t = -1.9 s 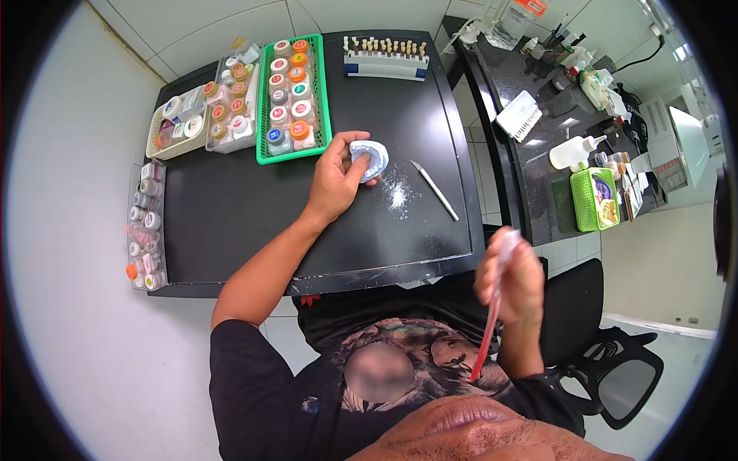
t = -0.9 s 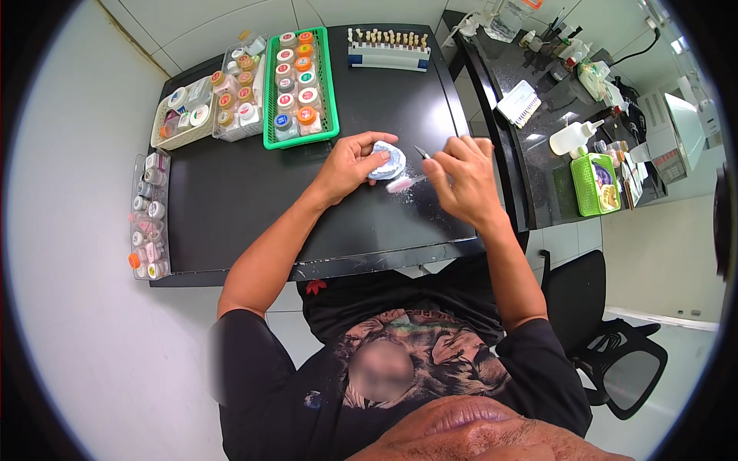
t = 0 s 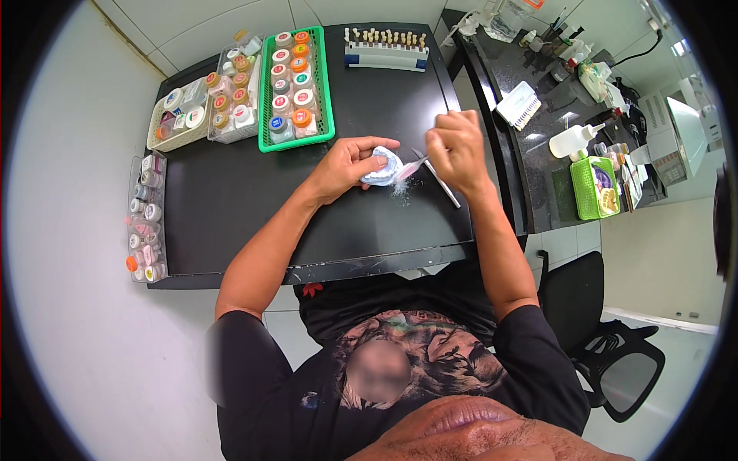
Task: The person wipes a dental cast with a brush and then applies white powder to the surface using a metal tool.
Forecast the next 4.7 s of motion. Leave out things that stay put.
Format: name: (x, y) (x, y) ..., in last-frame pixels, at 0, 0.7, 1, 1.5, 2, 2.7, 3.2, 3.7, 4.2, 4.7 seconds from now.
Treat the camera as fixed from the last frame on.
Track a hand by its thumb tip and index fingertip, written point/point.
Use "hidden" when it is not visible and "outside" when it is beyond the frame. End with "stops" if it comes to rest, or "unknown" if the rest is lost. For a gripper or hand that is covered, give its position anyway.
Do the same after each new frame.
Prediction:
pale blue dental cast: (383, 167) (387, 177) (388, 184) (387, 188) (390, 174) (378, 141) (376, 146) (378, 152) stops
red toothbrush: (428, 157) (424, 169) (423, 178) (432, 151) (441, 116) (430, 122) stops
metal carving knife: (439, 180) (439, 180) (439, 180) (439, 180) (439, 180) (439, 180) (424, 165) (403, 140) (395, 147) (392, 151)
left hand: (388, 161)/(399, 147) (391, 174)/(405, 149) (390, 182)/(404, 135) (392, 187)/(406, 133) (392, 174)/(400, 141) (386, 163)/(381, 115) (390, 163)/(379, 118) (395, 170)/(381, 127) (398, 175)/(383, 127) (399, 176)/(381, 128)
right hand: (432, 133)/(440, 146) (423, 145)/(433, 158) (420, 154)/(432, 163) (430, 131)/(438, 146) (439, 104)/(446, 116) (436, 120)/(433, 104) (438, 176)/(447, 174) (433, 168)/(435, 159) (422, 174)/(422, 173) (415, 177)/(417, 178)

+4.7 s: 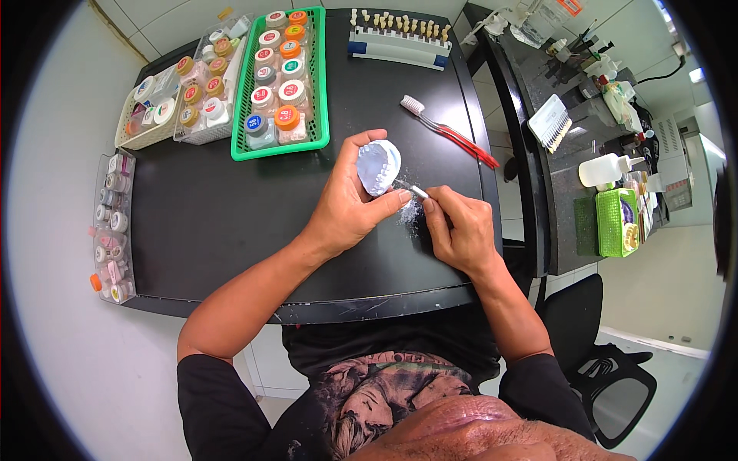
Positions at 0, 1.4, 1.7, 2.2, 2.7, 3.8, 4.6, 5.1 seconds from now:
left hand: (407, 199)/(387, 135) (394, 186)/(379, 134) (394, 186)/(378, 134) (393, 183)/(377, 139) (394, 186)/(379, 139) (399, 183)/(382, 145) (400, 182)/(386, 148) (402, 184)/(386, 151)

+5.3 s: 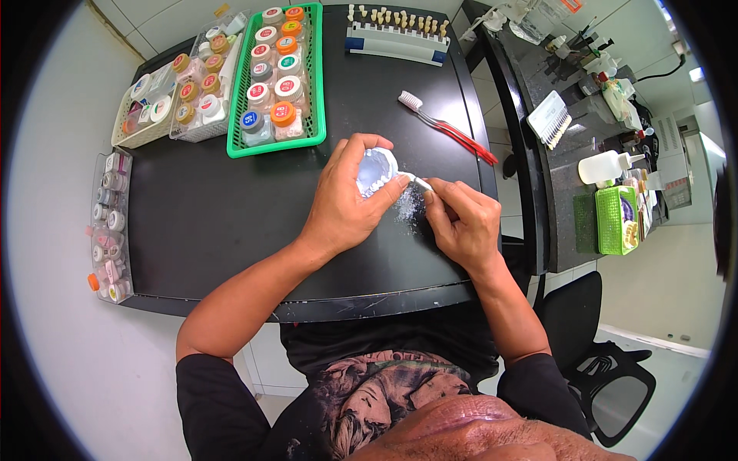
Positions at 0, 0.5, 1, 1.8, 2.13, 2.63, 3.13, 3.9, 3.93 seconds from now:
pale blue dental cast: (376, 171) (376, 172) (379, 175) (378, 176) (379, 177) (379, 179) (379, 179) (371, 151) (371, 151)
left hand: (402, 179)/(385, 148) (403, 183)/(388, 152) (405, 184)/(389, 153) (406, 185)/(390, 155) (406, 185)/(391, 156) (406, 187)/(392, 159) (406, 187)/(394, 161) (389, 175)/(377, 113) (389, 176)/(377, 115)
right hand: (426, 193)/(427, 184) (426, 195)/(427, 186) (427, 196)/(428, 188) (427, 196)/(428, 189) (429, 197)/(429, 190) (429, 198)/(429, 192) (431, 196)/(429, 187) (439, 188)/(436, 175) (440, 186)/(438, 173)

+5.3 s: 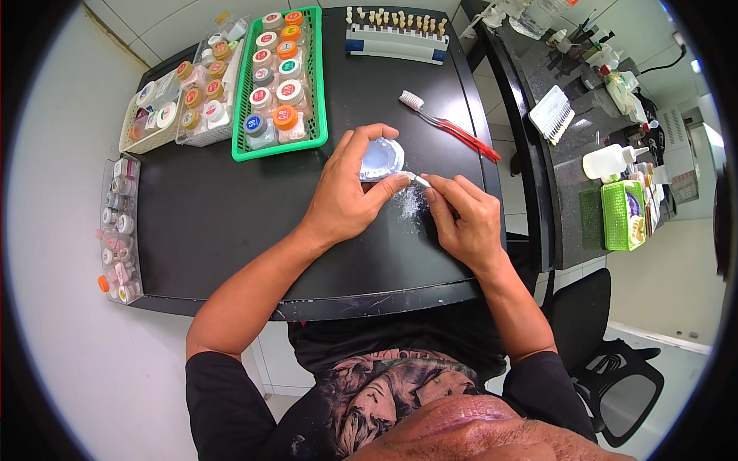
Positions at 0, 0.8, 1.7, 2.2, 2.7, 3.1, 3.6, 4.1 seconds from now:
left hand: (404, 180)/(392, 135) (407, 177)/(392, 139) (408, 180)/(400, 145) stops

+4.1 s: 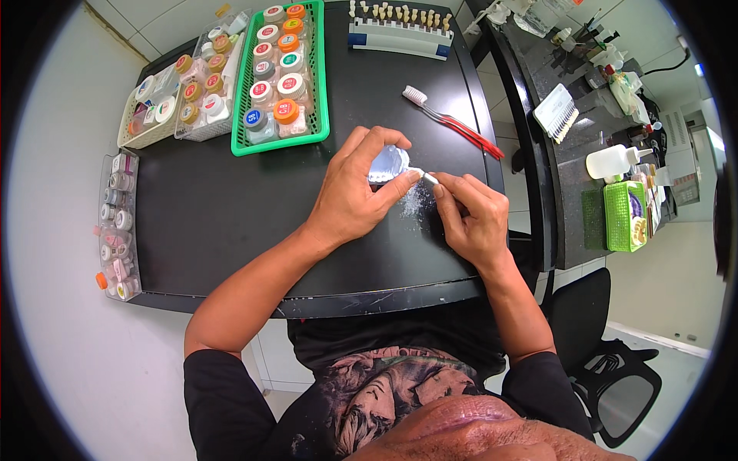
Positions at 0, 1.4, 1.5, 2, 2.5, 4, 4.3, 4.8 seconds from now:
pale blue dental cast: (389, 164) (387, 171) (387, 170) (386, 171) (386, 170) (372, 159) (376, 167) (377, 171)
metal carving knife: (431, 179) (432, 178) (432, 178) (432, 178) (432, 179) (455, 162) (431, 184) (420, 187)
left hand: (414, 177)/(404, 145) (415, 179)/(404, 156) (416, 180)/(404, 156) (415, 181)/(404, 156) (415, 180)/(403, 156) (398, 176)/(387, 125) (400, 183)/(397, 138) (399, 189)/(400, 152)
right hand: (436, 187)/(434, 177) (436, 187)/(436, 176) (437, 187)/(436, 176) (437, 188)/(436, 177) (436, 188)/(436, 177) (458, 171)/(457, 161) (430, 196)/(435, 188) (426, 196)/(424, 185)

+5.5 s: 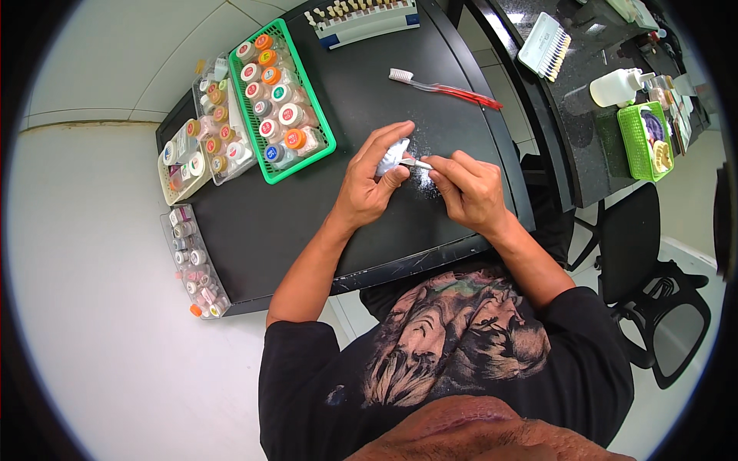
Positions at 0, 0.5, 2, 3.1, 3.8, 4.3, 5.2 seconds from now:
left hand: (414, 171)/(407, 123) (416, 169)/(406, 130) (414, 168)/(409, 139) stops

